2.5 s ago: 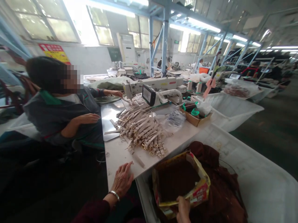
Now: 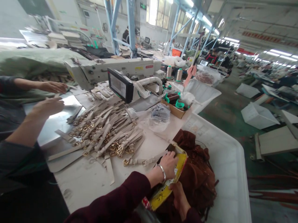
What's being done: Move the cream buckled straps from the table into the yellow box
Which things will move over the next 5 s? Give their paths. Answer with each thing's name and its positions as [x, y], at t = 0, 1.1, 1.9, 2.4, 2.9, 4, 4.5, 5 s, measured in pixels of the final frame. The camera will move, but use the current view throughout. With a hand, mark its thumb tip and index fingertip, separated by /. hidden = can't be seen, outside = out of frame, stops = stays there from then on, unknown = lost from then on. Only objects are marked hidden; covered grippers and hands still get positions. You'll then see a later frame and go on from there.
bunch of cream buckled straps: [119, 138] [127, 145] [148, 161] [148, 169] [150, 170] hidden hidden hidden
bunch of cream buckled straps: [95, 121] [95, 121] [95, 121] [95, 121] [95, 121] [95, 121] [106, 129] [115, 136]
left hand: [174, 169]/[178, 158] [135, 140]/[130, 131] [165, 163]/[162, 155] [137, 179]/[132, 173] [131, 192]/[132, 189] [150, 175]/[151, 158] unknown
right hand: [170, 185]/[170, 181] [168, 188]/[165, 184] stops

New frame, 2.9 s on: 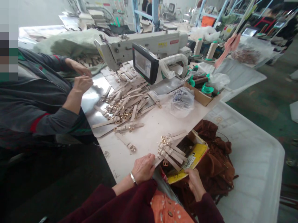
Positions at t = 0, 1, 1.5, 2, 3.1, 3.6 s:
yellow cardboard box: [185, 158] hidden hidden hidden [187, 160] [191, 161]
bunch of cream buckled straps: [126, 107] [126, 107] [132, 111] [138, 114] [170, 136] [183, 145]
left hand: [153, 165]/[155, 162] [171, 155]/[173, 140] unknown

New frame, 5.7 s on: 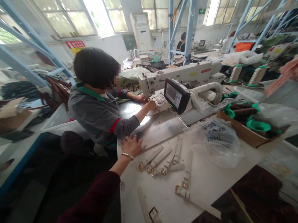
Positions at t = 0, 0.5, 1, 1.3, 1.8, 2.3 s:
small bunch of cream buckled straps: [165, 162] [186, 172] outside outside hidden hidden
single cream buckled strap: [150, 211] [150, 211] [150, 211] [150, 211] outside outside
left hand: [144, 140]/[139, 139] [181, 165]/[178, 152] outside/[219, 204] outside outside outside

